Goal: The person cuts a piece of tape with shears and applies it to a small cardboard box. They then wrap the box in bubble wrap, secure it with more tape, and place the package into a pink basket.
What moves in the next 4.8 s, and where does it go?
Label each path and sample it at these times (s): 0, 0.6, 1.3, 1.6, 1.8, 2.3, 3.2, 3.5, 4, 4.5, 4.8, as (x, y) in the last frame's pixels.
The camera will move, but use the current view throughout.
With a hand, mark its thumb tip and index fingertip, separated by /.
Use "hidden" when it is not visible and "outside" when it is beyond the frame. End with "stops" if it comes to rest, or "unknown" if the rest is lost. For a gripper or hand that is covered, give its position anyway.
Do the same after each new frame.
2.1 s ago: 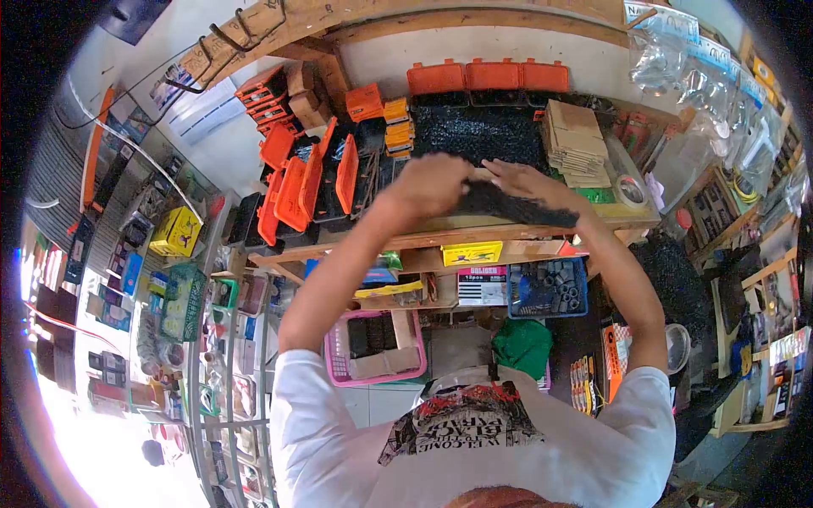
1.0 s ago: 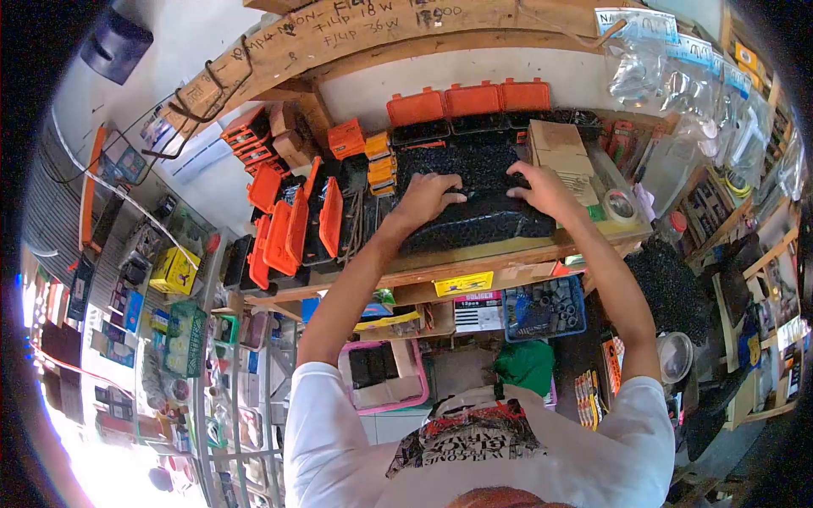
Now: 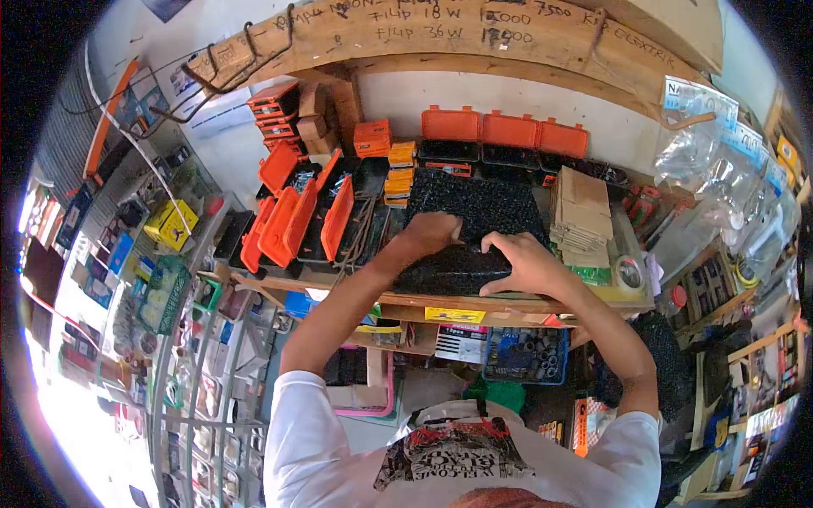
roll of tape: (629, 274) (629, 274) (629, 274) (629, 274) (629, 274) (629, 274) (632, 277) (631, 278) (589, 304) (572, 306) (563, 305)
left hand: (459, 238)/(450, 236) (466, 282)/(470, 230) (475, 219)/(472, 203) (462, 229)/(457, 206) (463, 226)/(455, 206) (471, 212)/(456, 199) (505, 291)/(509, 241) (537, 315)/(545, 274) (555, 332)/(560, 276) (538, 312)/(538, 303) (531, 299)/(533, 295)
right hand: (485, 293)/(488, 250) (480, 244)/(485, 240) (478, 234)/(482, 232) (476, 240)/(480, 232) (478, 252)/(486, 235) (484, 266)/(481, 229) (629, 293)/(632, 286) (625, 315)/(625, 300) (580, 339)/(580, 331) (568, 342)/(566, 337) (555, 343)/(557, 337)

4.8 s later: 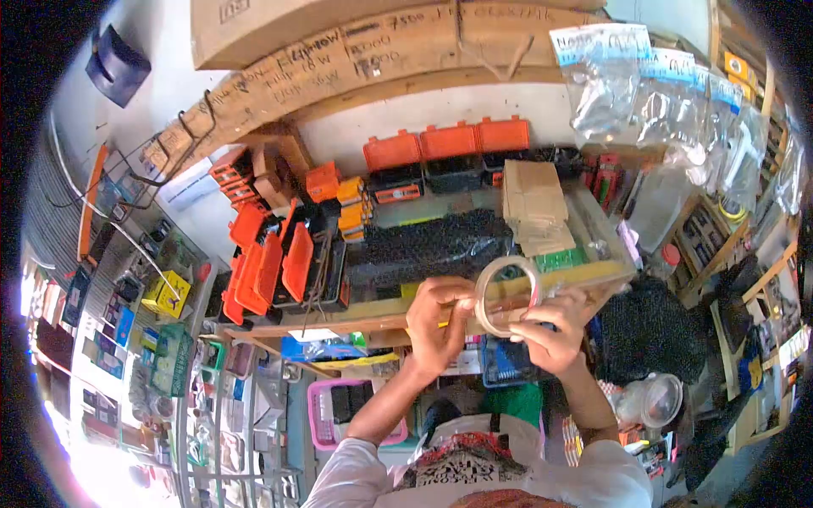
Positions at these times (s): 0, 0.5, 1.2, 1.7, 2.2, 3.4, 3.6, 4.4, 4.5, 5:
roll of tape: (507, 296) (467, 376) (456, 432) (457, 429) (461, 431) (413, 489) (406, 491) stops
left hand: (469, 297)/(466, 294) (445, 362)/(444, 356) (452, 413)/(449, 405) (453, 413)/(452, 404) (466, 428)/(462, 417) (412, 481)/(410, 476) (405, 484)/(403, 479) (397, 471)/(403, 468) stops
right hand: (514, 335)/(510, 330) (472, 397)/(475, 388) (463, 427)/(462, 423) (461, 422)/(463, 414) (464, 423)/(467, 416) (480, 309)/(484, 291) (486, 293)/(492, 275) (517, 267)/(525, 249) (517, 269)/(528, 251) (529, 275)/(533, 255)

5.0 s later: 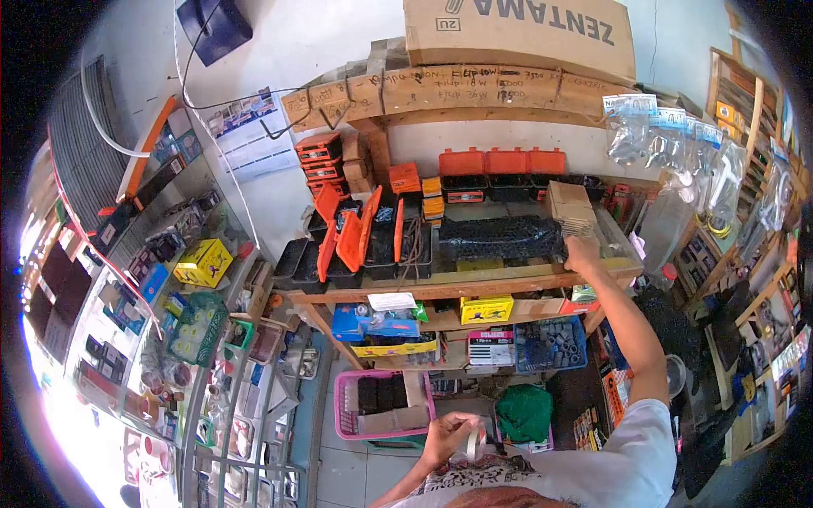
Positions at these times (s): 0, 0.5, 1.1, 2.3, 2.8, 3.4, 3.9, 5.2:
roll of tape: (475, 441) (471, 447) (464, 457) (463, 466) (465, 465) (452, 476) (454, 486) (442, 485)
black-handled shears: (563, 255) (593, 254) (638, 284) (508, 461) (523, 461) (497, 465) (482, 473) (472, 470)
left hand: (471, 421)/(476, 418) (467, 422)/(468, 426) (462, 433)/(463, 436) (459, 448)/(460, 443) (466, 450)/(463, 446) (444, 454)/(449, 454) (441, 463)/(435, 459) (443, 474)/(439, 454)
right hand: (567, 264)/(571, 249) (597, 265)/(603, 250) (628, 298)/(644, 281) (522, 473)/(500, 454) (533, 482)/(515, 458) (519, 483)/(506, 461) (506, 490)/(497, 471) (499, 478)/(488, 469)

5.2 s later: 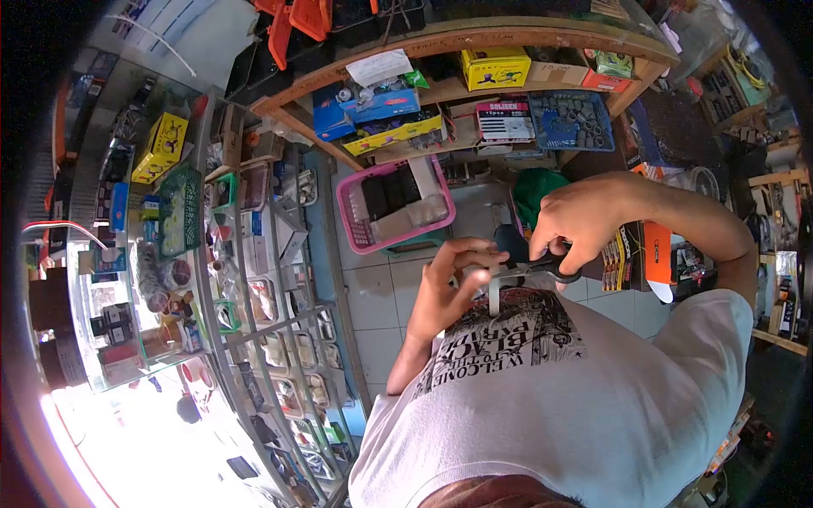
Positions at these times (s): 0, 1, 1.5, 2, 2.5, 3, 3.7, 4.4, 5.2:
roll of tape: (494, 293) (498, 272) (509, 250) (420, 196) (445, 227) (446, 242) (430, 234) (500, 141) (600, 69)
black-handled shears: (531, 268) (612, 58) (583, 22) stops
small piece of tape: hidden hidden hidden (363, 265) (449, 414) (454, 439) (430, 435) (383, 227) hidden
left hand: (494, 277)/(483, 247) (489, 255)/(441, 217) (525, 278)/(480, 206) (475, 211)/(326, 325) (517, 354)/(446, 501) (527, 309)/outside (519, 349)/outside (545, 174)/(343, 442) (614, 99)/(595, 10)
right hand: (568, 279)/(549, 265) (617, 66)/(621, 48) (574, 16)/(585, 23) (541, 120)/(533, 67) (486, 259)/(528, 261) (480, 277)/(549, 272) (478, 271)/(535, 278) (597, 150)/(618, 97) (630, 49)/(627, 51)

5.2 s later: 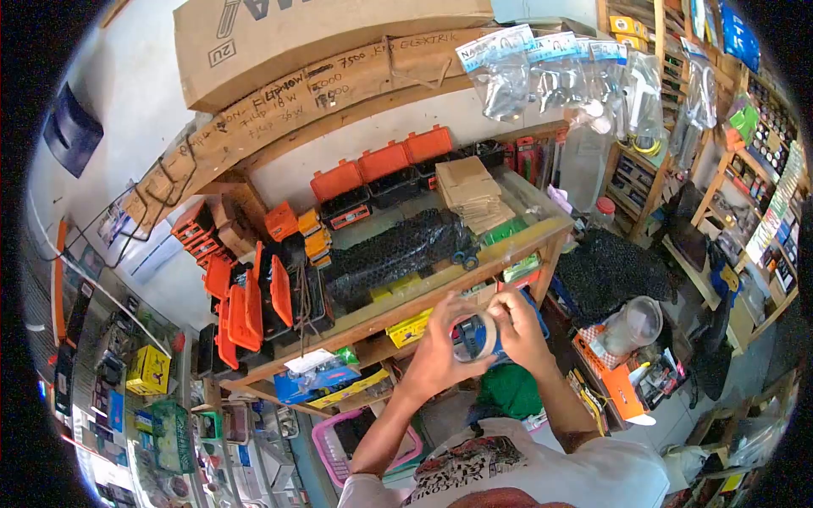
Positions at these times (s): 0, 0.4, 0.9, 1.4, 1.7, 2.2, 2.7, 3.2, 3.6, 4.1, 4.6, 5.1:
roll of tape: (474, 337) (488, 230) (464, 185) (458, 183) stops
small piece of tape: hidden hidden hidden hidden (458, 217) (442, 223) (381, 229) (376, 222) (391, 215) (386, 192) (374, 214) (385, 220)
left hand: (491, 362)/(448, 291) (506, 256)/(472, 188) (471, 196)/(461, 146) (472, 191)/(471, 166) (471, 249)/(462, 211) (398, 200)/(384, 179) (363, 253)/(362, 237) (384, 240)/(376, 232) (384, 245)/(363, 243) (381, 245)/(373, 241) (376, 249)/(367, 246) (385, 267)/(374, 257)
right hand: (493, 306)/(494, 305) (518, 210)/(516, 214) (501, 178)/(500, 175) (499, 184)/(495, 174) (463, 222)/(461, 207) (450, 227)/(449, 213) (382, 270)/(384, 224) (388, 270)/(387, 222) (396, 256)/(394, 215) (402, 232)/(388, 192) (405, 231)/(371, 213) (418, 247)/(387, 218)

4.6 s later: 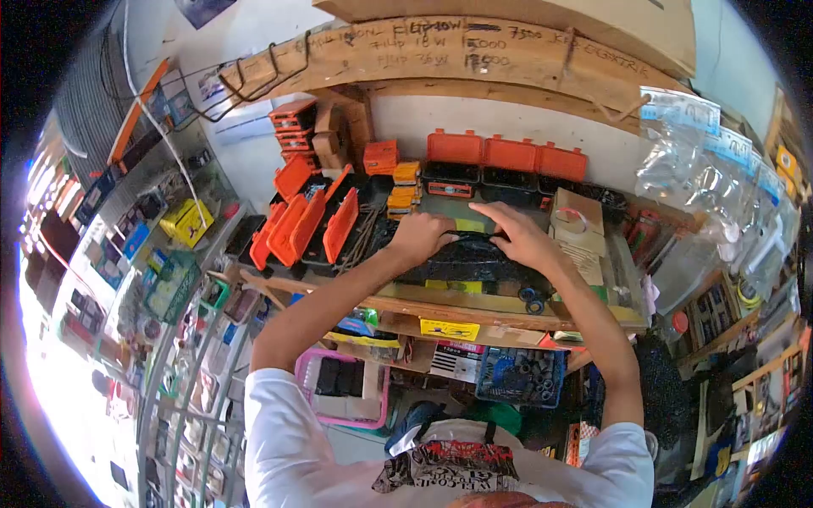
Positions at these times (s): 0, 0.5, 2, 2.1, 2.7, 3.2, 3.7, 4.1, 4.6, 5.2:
black bubble wrap bundle: (465, 258) (464, 266) (422, 240) (422, 242) (424, 245) (437, 251) (439, 251) (442, 254) (440, 267) (434, 268)
small piece of tape: (473, 206) (481, 220) (452, 248) (452, 255) hidden hidden hidden hidden hidden hidden
left hand: (456, 239)/(450, 231) (454, 263)/(450, 246) (451, 289)/(445, 242) (451, 289)/(446, 242) (454, 289)/(456, 252) (455, 289)/(457, 263) (451, 287)/(464, 267) (452, 292)/(458, 268) (462, 289)/(463, 243) (459, 296)/(465, 255)
right hand: (494, 240)/(471, 204) (497, 265)/(483, 220) (478, 264)/(469, 251) (476, 262)/(468, 252) (486, 245)/(470, 247) (508, 236)/(481, 245) (531, 314)/(512, 309) (535, 351)/(521, 347) (521, 242)/(502, 216) (537, 259)/(534, 250)

